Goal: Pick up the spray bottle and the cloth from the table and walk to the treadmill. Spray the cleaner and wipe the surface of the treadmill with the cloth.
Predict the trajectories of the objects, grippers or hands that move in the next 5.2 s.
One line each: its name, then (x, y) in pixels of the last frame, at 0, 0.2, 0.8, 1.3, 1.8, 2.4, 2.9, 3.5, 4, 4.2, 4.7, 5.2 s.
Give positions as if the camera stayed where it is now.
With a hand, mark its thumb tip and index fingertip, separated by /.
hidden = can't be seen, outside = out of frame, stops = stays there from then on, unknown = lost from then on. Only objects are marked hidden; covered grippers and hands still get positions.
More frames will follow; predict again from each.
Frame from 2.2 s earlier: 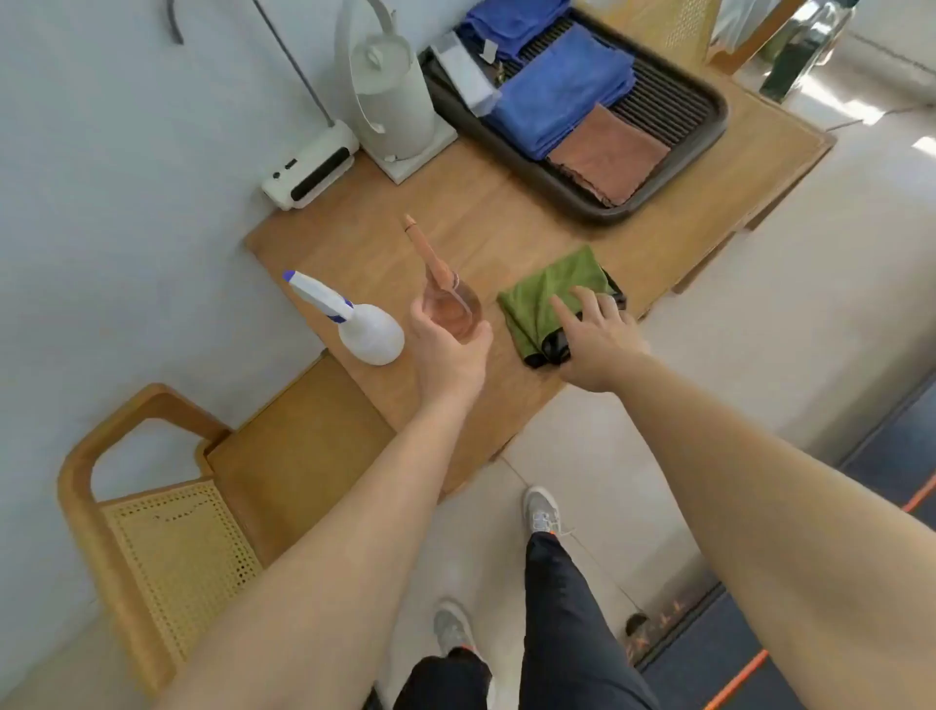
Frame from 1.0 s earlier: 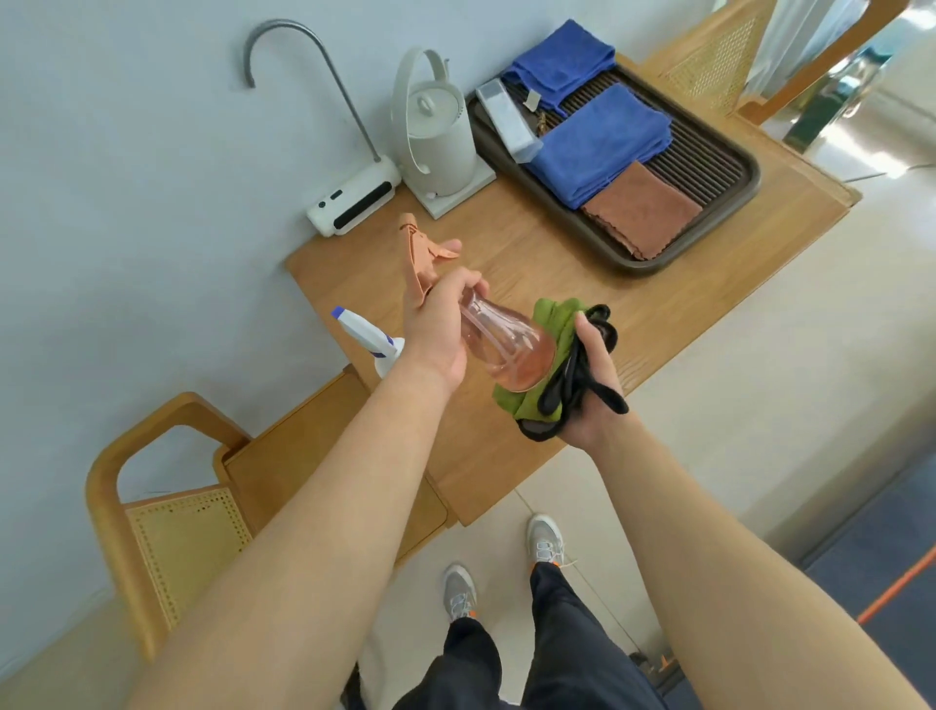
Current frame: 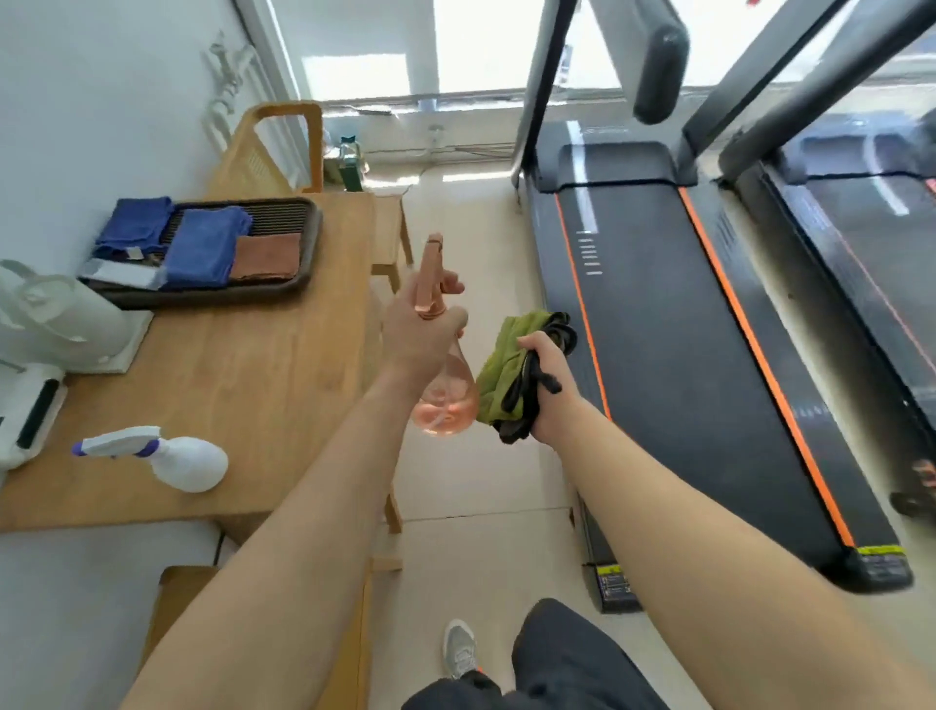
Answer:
pink transparent spray bottle: (440, 359) (596, 396) outside outside outside outside outside outside (929, 209) (897, 204) (839, 208) (841, 211)
green cloth with black trim: (519, 375) (676, 389) outside outside outside outside outside outside outside (924, 188) (856, 193) (856, 193)
left hand: (457, 318)/(461, 281) (617, 357)/(637, 316) outside outside outside outside outside outside (926, 197)/(922, 190) (896, 189)/(894, 186) (839, 195)/(836, 193) (839, 198)/(838, 197)
right hand: (509, 345)/(497, 355) (675, 363)/(656, 366) outside outside outside outside outside outside outside (918, 184)/(921, 190) (856, 212)/(843, 199) (857, 211)/(844, 196)

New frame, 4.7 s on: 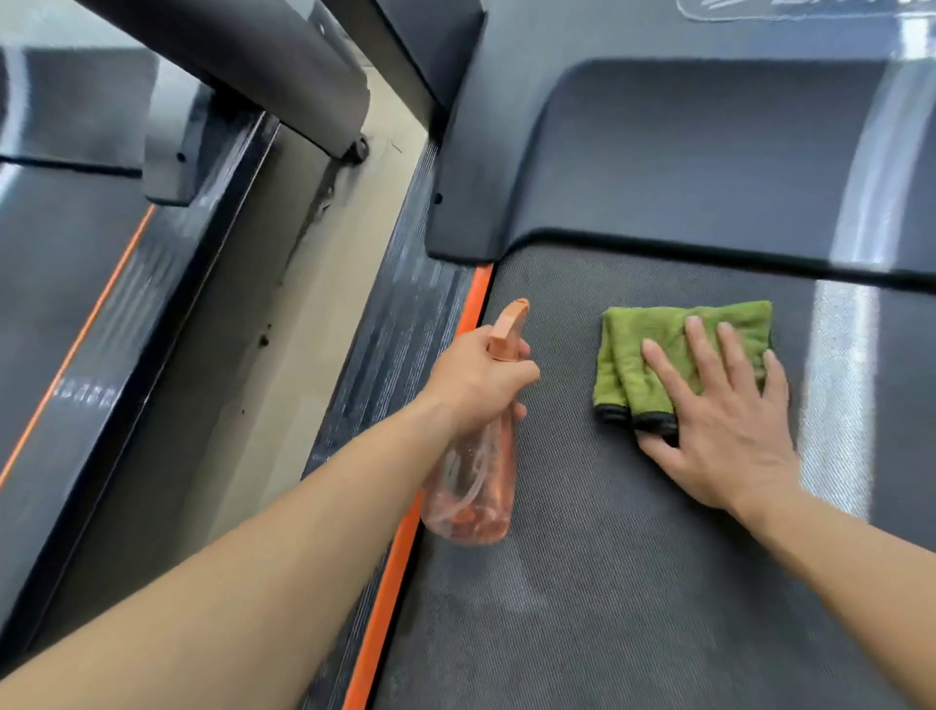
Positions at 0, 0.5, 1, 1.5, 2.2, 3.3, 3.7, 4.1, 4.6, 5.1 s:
pink transparent spray bottle: (480, 436) (481, 450) (478, 486) (471, 484) (434, 487) (462, 549) (410, 597) (403, 599) (386, 545) (547, 506)
green cloth with black trim: (680, 363) (679, 365) (679, 367) (618, 429) (531, 368) (676, 507) (630, 462) (591, 357) (542, 455) (758, 509)
left hand: (529, 373)/(527, 358) (534, 382)/(527, 378) (549, 426)/(545, 413) (533, 416)/(534, 385) (477, 409)/(479, 380) (525, 482)/(527, 479) (465, 509)/(462, 506) (467, 506)/(464, 498) (430, 475)/(427, 424) (610, 458)/(619, 430)
right hand: (641, 442)/(651, 358) (645, 439)/(653, 353) (646, 437)/(656, 356) (622, 512)/(587, 417) (536, 413)/(511, 343) (678, 568)/(658, 479) (627, 525)/(616, 432) (574, 400)/(586, 334) (550, 533)/(501, 465) (723, 594)/(721, 490)

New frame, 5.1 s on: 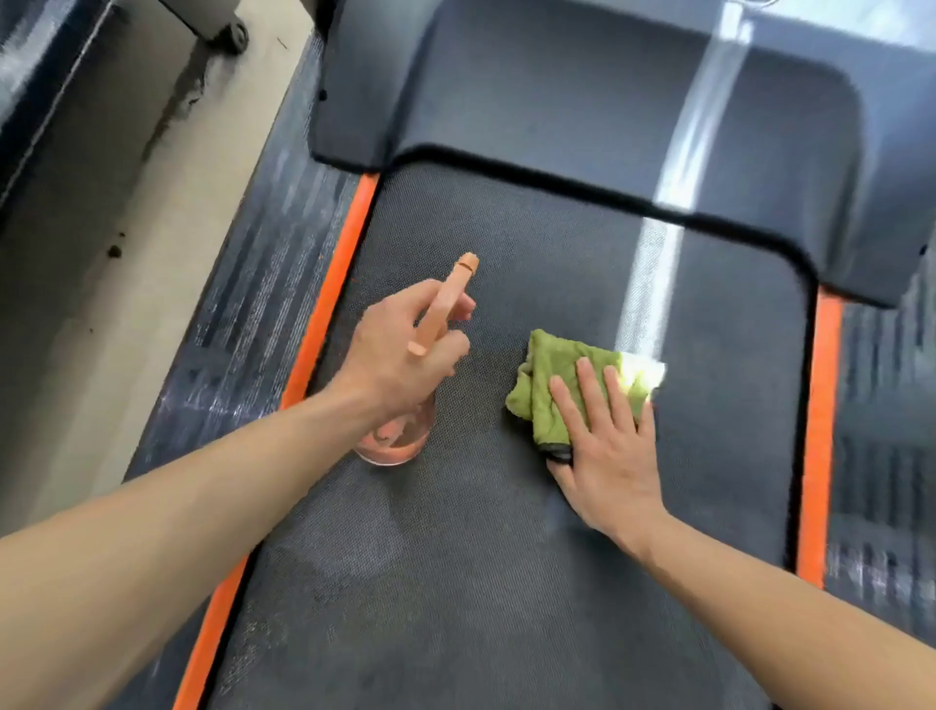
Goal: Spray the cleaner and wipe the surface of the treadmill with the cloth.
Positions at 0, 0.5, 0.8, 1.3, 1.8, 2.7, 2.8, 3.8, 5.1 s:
pink transparent spray bottle: (409, 378) (463, 364) (439, 385) (456, 369) (485, 304) (450, 369) (440, 368) (393, 354) (622, 380)
green cloth with black trim: (582, 392) (582, 414) (583, 417) (533, 464) (533, 464) (533, 463) (533, 462) (649, 267) (628, 487)
left hand: (462, 335)/(473, 316) (533, 327)/(529, 325) (519, 353)/(512, 353) (534, 362)/(533, 355) (545, 336)/(542, 313) (530, 338)/(518, 341) (518, 333)/(514, 340) (471, 304)/(471, 304) (724, 356)/(700, 354)
right hand: (552, 458)/(558, 380) (544, 470)/(559, 398) (542, 466)/(558, 400) (512, 518)/(508, 453) (510, 517)/(508, 452) (507, 512)/(508, 447) (506, 511)/(508, 448) (604, 288)/(648, 249) (597, 537)/(625, 467)

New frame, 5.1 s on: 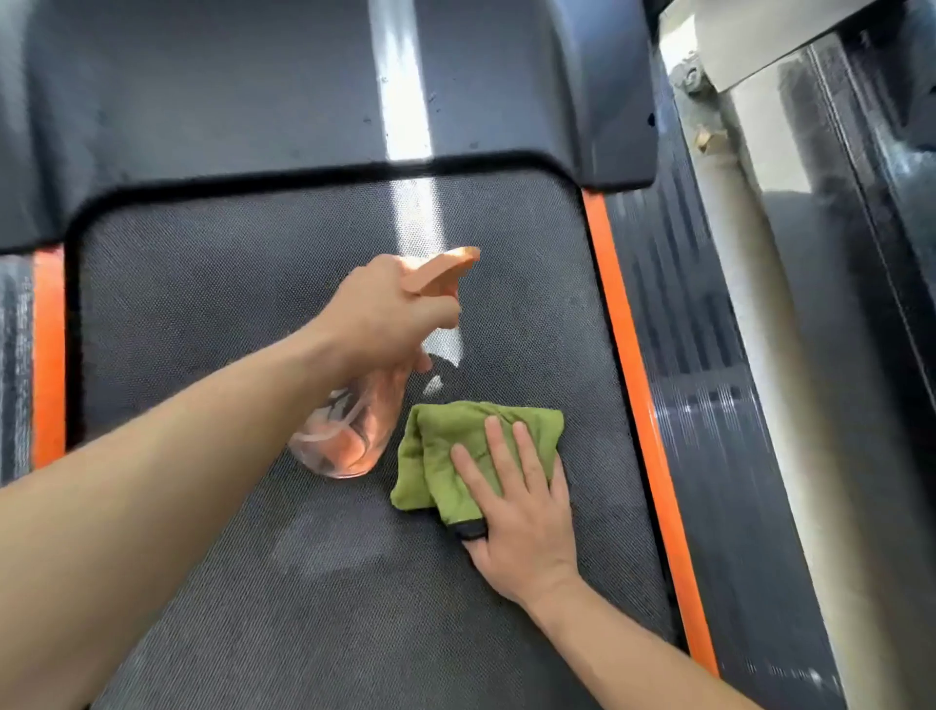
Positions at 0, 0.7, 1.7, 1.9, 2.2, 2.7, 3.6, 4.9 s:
pink transparent spray bottle: (374, 378) (343, 441) (299, 435) (285, 444) (296, 442) (306, 420) (433, 470) (404, 610)
green cloth with black trim: (475, 461) (468, 484) (491, 224) (498, 380) (501, 199) (485, 346) (517, 523) (455, 661)
left hand: (455, 315)/(456, 314) (449, 381)/(416, 383) (376, 349)/(371, 354) (367, 358)/(359, 363) (376, 359)/(373, 362) (396, 343)/(387, 346) (527, 430)/(515, 429) (515, 556)/(495, 551)
right hand: (463, 523)/(463, 444) (447, 547)/(452, 468) (480, 264)/(502, 207) (492, 439)/(496, 363) (500, 248)/(517, 190) (456, 399)/(473, 315) (484, 581)/(516, 489) outside/(441, 632)

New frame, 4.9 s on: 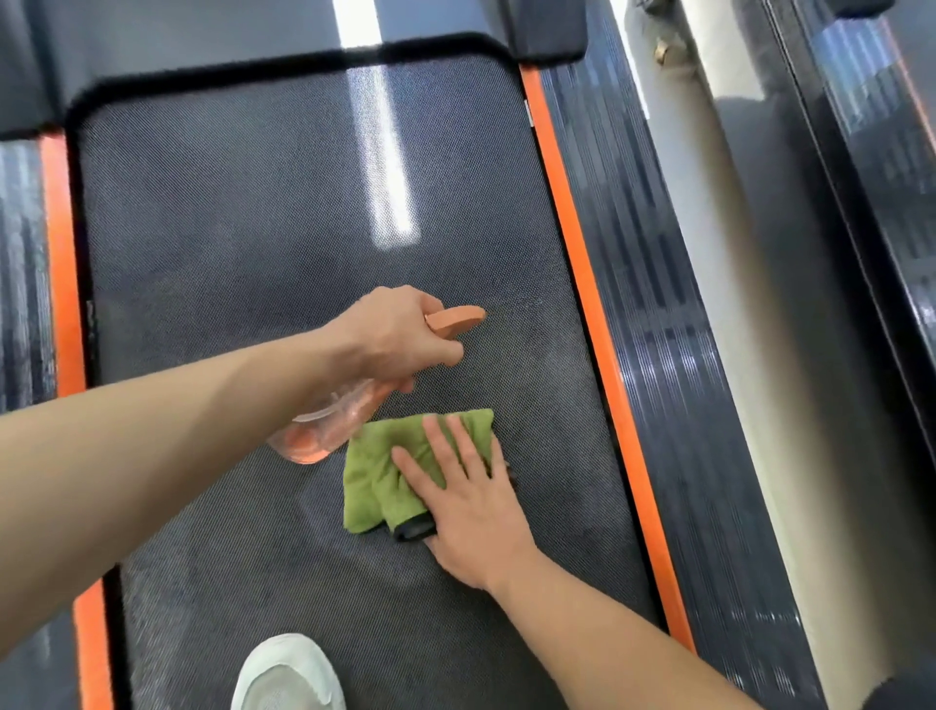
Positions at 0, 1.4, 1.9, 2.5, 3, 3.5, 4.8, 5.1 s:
pink transparent spray bottle: (361, 389) (298, 406) (249, 461) (84, 545) (70, 536) (71, 536) (20, 624) outside
green cloth with black trim: (420, 471) (492, 300) (449, 293) (302, 441) (299, 441) (302, 430) (198, 465) (198, 453)
left hand: (454, 348)/(438, 347) (380, 345)/(370, 348) (311, 378)/(308, 385) (110, 440)/(115, 451) (105, 427)/(124, 436) (113, 422)/(127, 434) (68, 501)/(87, 493) outside/(11, 517)
right hand: (418, 532)/(406, 445) (484, 350)/(503, 279) (426, 347)/(445, 283) (296, 502)/(287, 425) (299, 502)/(287, 425) (302, 486)/(291, 414) (214, 505)/(170, 456) (227, 483)/(159, 439)

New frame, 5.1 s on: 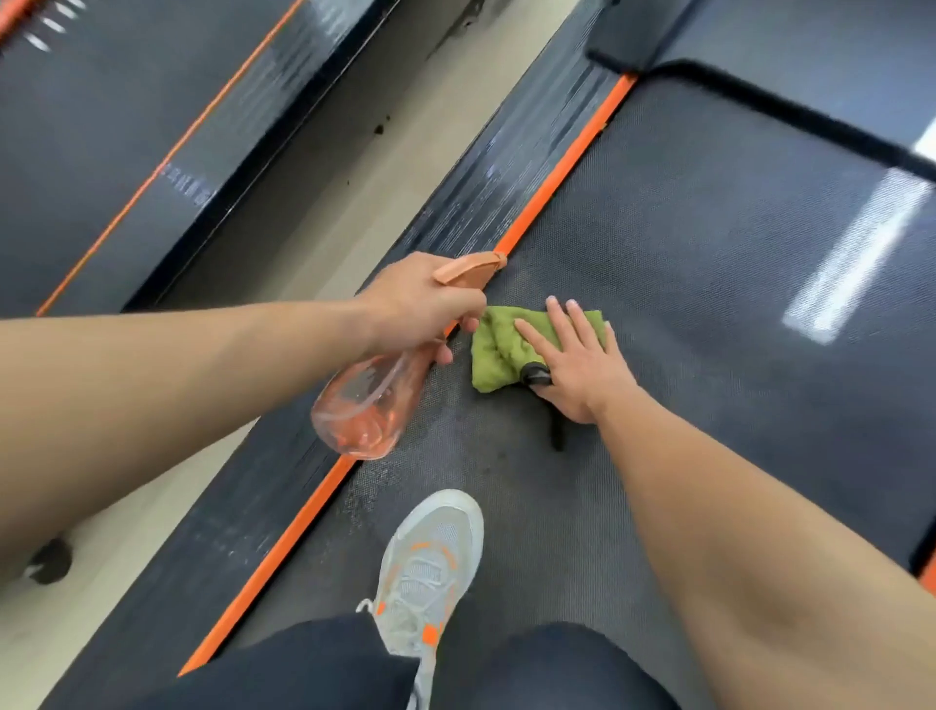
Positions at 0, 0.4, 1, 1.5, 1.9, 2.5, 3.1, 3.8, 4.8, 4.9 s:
pink transparent spray bottle: (395, 366) (350, 433) (408, 421) (386, 450) (369, 457) (375, 406) (382, 413) (450, 440) (442, 442) (439, 434)
green cloth with black trim: (532, 347) (535, 346) (512, 447) (512, 448) (471, 491) (485, 375) (484, 384) (491, 488) (484, 490) (485, 474)
left hand: (479, 317)/(481, 306) (427, 391)/(423, 388) (466, 365)/(471, 370) (450, 396)/(443, 405) (431, 400)/(425, 409) (429, 347)/(444, 326) (436, 354)/(444, 353) (541, 416)/(546, 403) (536, 432)/(524, 429) (526, 424)/(519, 413)
right hand: (529, 381)/(522, 317) (527, 376)/(524, 314) (510, 487)/(509, 427) (508, 486)/(510, 426) (484, 532)/(458, 473) (466, 416)/(477, 358) (473, 424)/(479, 367) (462, 526)/(485, 476) (454, 525)/(457, 462) (478, 511)/(464, 455)

